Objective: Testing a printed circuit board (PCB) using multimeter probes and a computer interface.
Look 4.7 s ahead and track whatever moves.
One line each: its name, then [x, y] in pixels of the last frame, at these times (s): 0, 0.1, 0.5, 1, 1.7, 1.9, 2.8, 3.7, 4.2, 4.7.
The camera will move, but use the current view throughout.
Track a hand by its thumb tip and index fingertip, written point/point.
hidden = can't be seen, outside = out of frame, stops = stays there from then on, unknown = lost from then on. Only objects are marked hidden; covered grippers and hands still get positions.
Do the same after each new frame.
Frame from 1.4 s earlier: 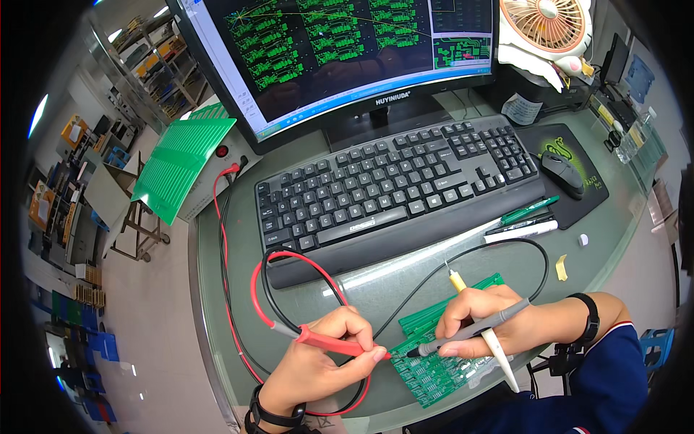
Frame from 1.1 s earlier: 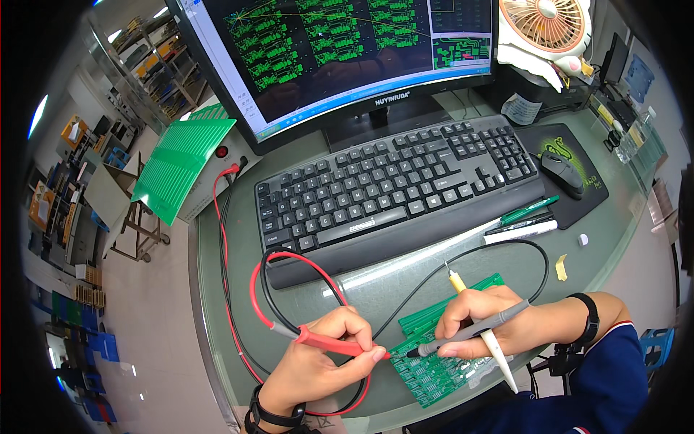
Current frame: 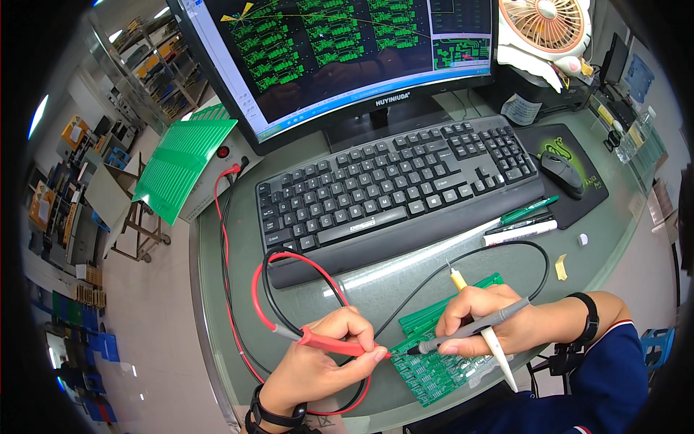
red multimeter probe: [339, 346] [340, 346] [340, 349] [343, 354] [334, 345] [335, 344] [325, 336] [360, 345] [339, 341] [327, 327]
gray multimeter probe: [474, 327] [474, 327] [474, 328] [474, 326] [474, 323] [474, 323] [492, 160] [465, 291] [470, 300] [474, 299]
white craft knife with yellow tip: [486, 330] [486, 330] [486, 331] [486, 330] [486, 328] [486, 327] [517, 207] [491, 304] [492, 307] [495, 307]
left hand: [384, 353]/[366, 349] [385, 353]/[366, 349] [385, 355]/[367, 351] [387, 357]/[367, 354] [380, 351]/[362, 346] [382, 350]/[363, 346] [363, 341]/[346, 337] [391, 363]/[380, 351] [384, 356]/[366, 343] [370, 336]/[348, 322]

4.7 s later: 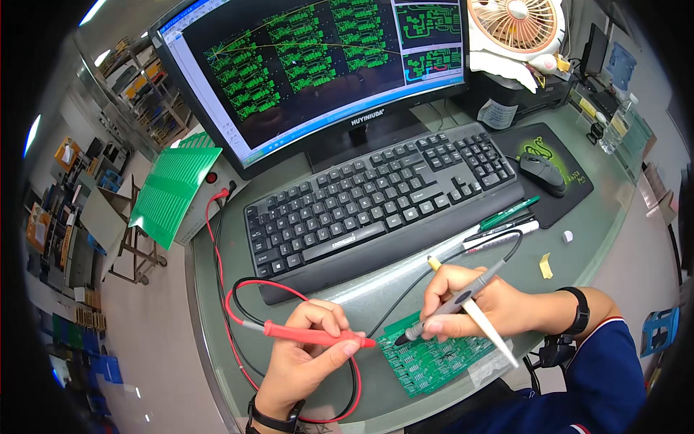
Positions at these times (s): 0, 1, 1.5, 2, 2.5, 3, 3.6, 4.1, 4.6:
red multimeter probe: [314, 337] [324, 347] [327, 349] [329, 350] [330, 350] [330, 352] stops
gray multimeter probe: [452, 304] [457, 314] [455, 318] [456, 319] [457, 319] [457, 318] [459, 315] stops
white craft knife with yellow tip: [474, 310] [469, 317] stops
left hand: [355, 343]/[334, 331] [365, 354]/[349, 345] [367, 356]/[354, 347] [369, 357]/[356, 348] [369, 358]/[356, 349] [370, 358]/[357, 351] [372, 357]/[357, 349] stops
right hand: [430, 332]/[435, 317] [429, 343]/[434, 324] [429, 350]/[433, 327] [428, 350]/[434, 326] [427, 352]/[436, 328] [428, 347]/[435, 327] stops

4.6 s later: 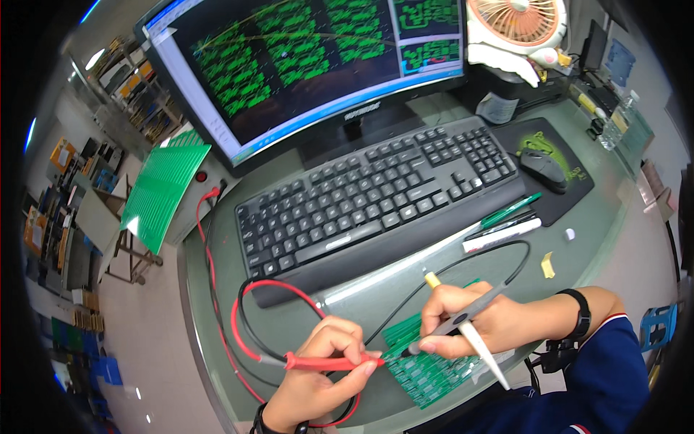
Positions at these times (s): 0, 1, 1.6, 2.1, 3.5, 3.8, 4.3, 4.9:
red multimeter probe: [329, 363] [332, 355] [321, 355] [324, 357] [322, 360] [324, 355] stops
gray multimeter probe: [457, 319] [466, 176] [452, 294] [455, 319] [455, 319] [454, 317] [464, 181] [518, 236]
white craft knife with yellow tip: [467, 330] [500, 206] [483, 298] [483, 319] [471, 324] [472, 322] [491, 216] [539, 179]
right hand: [425, 353]/[433, 332] [475, 195]/[482, 194] [445, 329]/[446, 310] [438, 355]/[443, 336] [429, 350]/[430, 331] [430, 345]/[432, 328] [471, 208]/[485, 204] [525, 179]/[528, 159]

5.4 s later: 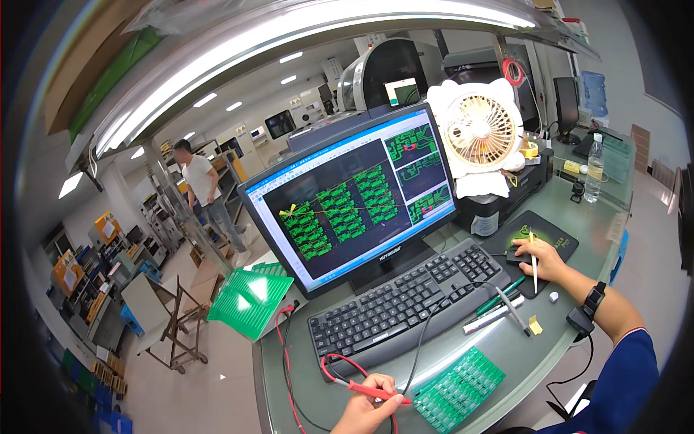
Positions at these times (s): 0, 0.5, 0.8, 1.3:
white craft knife with yellow tip: [534, 261] [534, 263] [535, 261] [516, 309]
left hand: [405, 398]/[394, 392] [407, 399]/[396, 393] [405, 397]/[394, 391] [390, 395]/[376, 391]
right hand: [523, 268]/[521, 255] [522, 270]/[519, 257] [521, 267]/[520, 252] [505, 316]/[518, 303]

